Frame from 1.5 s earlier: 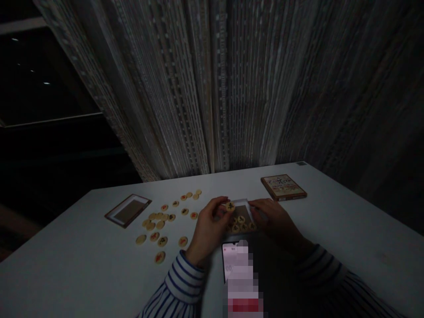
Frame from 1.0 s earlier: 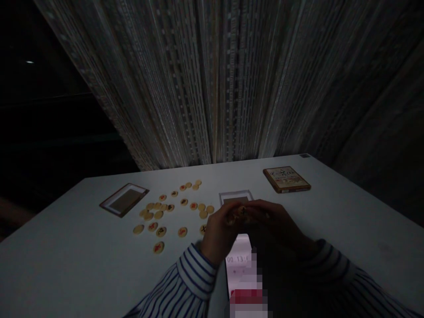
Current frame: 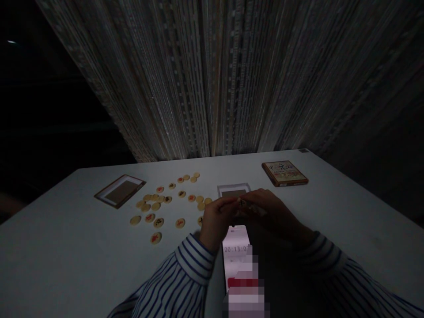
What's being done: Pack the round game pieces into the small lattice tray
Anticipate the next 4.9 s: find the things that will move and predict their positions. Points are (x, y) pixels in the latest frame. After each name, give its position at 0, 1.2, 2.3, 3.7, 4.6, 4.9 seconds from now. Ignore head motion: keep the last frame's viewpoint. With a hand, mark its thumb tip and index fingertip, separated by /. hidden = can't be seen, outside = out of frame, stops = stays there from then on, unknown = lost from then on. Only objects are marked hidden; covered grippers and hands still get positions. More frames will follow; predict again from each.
left hand: (240, 203)/(242, 200) (219, 197)/(221, 196) stops
right hand: (244, 211)/(238, 202) (248, 201)/(246, 197) (249, 200)/(245, 197) stops

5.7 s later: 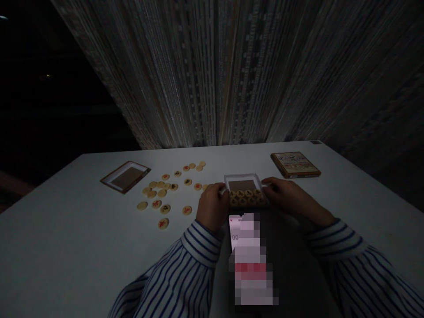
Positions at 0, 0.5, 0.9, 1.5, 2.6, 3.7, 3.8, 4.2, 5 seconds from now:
left hand: (226, 191)/(226, 186) (227, 197)/(228, 189) (225, 195)/(227, 188) (226, 195)/(227, 190) (193, 234)/(196, 232) (192, 233)/(197, 230) (192, 233)/(197, 229) (192, 232)/(196, 225) (193, 235)/(198, 229)
right hand: (265, 188)/(261, 184) (264, 190)/(259, 184) (263, 189)/(259, 184) (264, 189)/(258, 184) (270, 185)/(267, 190) (231, 206)/(230, 204) (230, 208)/(228, 207) (229, 207)/(231, 216) (227, 223)/(224, 229)

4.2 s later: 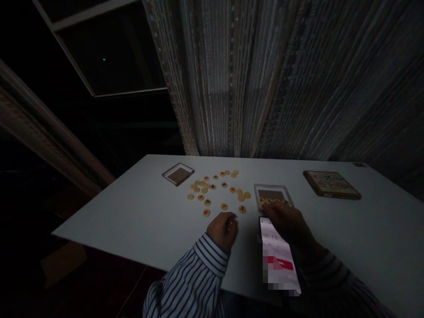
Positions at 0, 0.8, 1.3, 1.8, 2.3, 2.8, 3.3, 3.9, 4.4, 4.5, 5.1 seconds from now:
round wooden piece with red character: (239, 192) (239, 192) (239, 192) (239, 192) (241, 192) (242, 182) (241, 169) (242, 169) (242, 170) (242, 171) (244, 178)
left hand: (233, 221)/(236, 217) (235, 223)/(238, 219) (226, 177)/(228, 172) (235, 186)/(239, 182) (240, 191)/(243, 192) (241, 183)/(245, 182) (242, 171)/(245, 170) (241, 167)/(244, 169) (241, 168)/(242, 167) (240, 168)/(242, 167) (233, 175)/(236, 173)
right hand: (265, 207)/(266, 215) (262, 219)/(260, 224) (264, 190)/(264, 196) (254, 177)/(254, 179) (257, 181)/(258, 182) (252, 172)/(252, 173) (252, 170)/(252, 173) (247, 172)/(245, 168) (243, 173)/(243, 169) (243, 173)/(243, 170) (245, 179)/(246, 178)

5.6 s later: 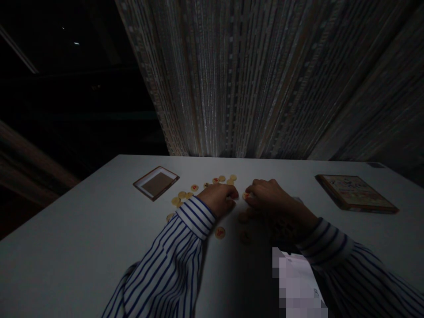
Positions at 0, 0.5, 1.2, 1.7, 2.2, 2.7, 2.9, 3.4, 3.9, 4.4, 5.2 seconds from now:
round wooden piece with red character: (242, 217) (242, 217) (241, 209) (240, 203) (235, 189) (231, 183) (230, 181) (229, 181) (232, 188) (232, 200) (229, 220)
left hand: (232, 204)/(237, 198) (240, 213)/(243, 207) (245, 213)/(241, 215) (239, 205)/(243, 199) (234, 192)/(241, 186) (231, 184)/(237, 180) (229, 183)/(235, 179) (230, 183)/(234, 181) (233, 185)/(238, 181) (222, 186)/(228, 182) (218, 192)/(221, 189)
right hand: (246, 196)/(248, 196) (251, 192)/(250, 192) (256, 186)/(255, 186) (255, 185)/(255, 186) (254, 185)/(254, 186) (253, 186)/(253, 187) (251, 186)/(250, 186) (246, 186)/(245, 185) (237, 193)/(232, 182) (233, 202)/(233, 197) (236, 223)/(239, 228)

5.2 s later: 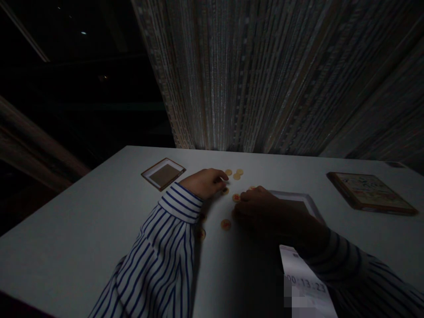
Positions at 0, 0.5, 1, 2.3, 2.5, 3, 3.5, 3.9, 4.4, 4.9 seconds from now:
round wooden piece with red character: (257, 207) (257, 207) hidden (257, 175) (257, 174) (254, 176) (252, 175) (253, 175) (250, 175) (250, 181)
left hand: (225, 185)/(228, 182) (226, 184)/(229, 181) (229, 187)/(233, 185) (248, 183)/(249, 171) (250, 183)/(250, 171) (254, 183)/(251, 174) (253, 182)/(252, 174) (252, 174)/(252, 173) (247, 174)/(246, 170) (246, 178)/(245, 174)
right hand: (242, 216)/(244, 221) (257, 206)/(252, 203) (257, 203)/(258, 207) (258, 178)/(253, 175) (257, 178)/(253, 175) (258, 178)/(253, 174) (256, 176)/(254, 173) (257, 175)/(253, 173) (257, 181)/(249, 173) (253, 187)/(247, 179)

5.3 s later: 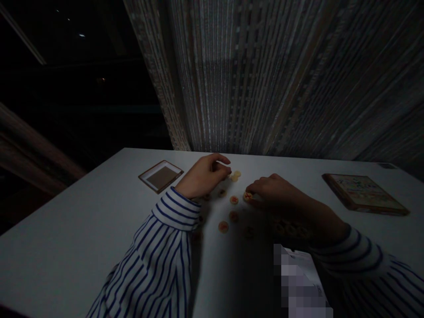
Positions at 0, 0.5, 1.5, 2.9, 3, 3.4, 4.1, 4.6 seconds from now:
round wooden piece with red character: (248, 196) (248, 200) (248, 209) hidden hidden hidden hidden hidden
left hand: (231, 171)/(231, 166) (224, 165)/(226, 163) (180, 177)/(180, 177) (171, 203)/(176, 193) (169, 201)/(174, 191) (164, 195)/(171, 187) (166, 198)/(173, 190) (167, 204)/(169, 194)
right hand: (249, 199)/(249, 197) (248, 206)/(253, 208) (247, 194)/(244, 197) (198, 203)/(199, 204) (197, 203)/(198, 204) (193, 201)/(195, 202) (173, 205)/(176, 199) (169, 204)/(170, 199)

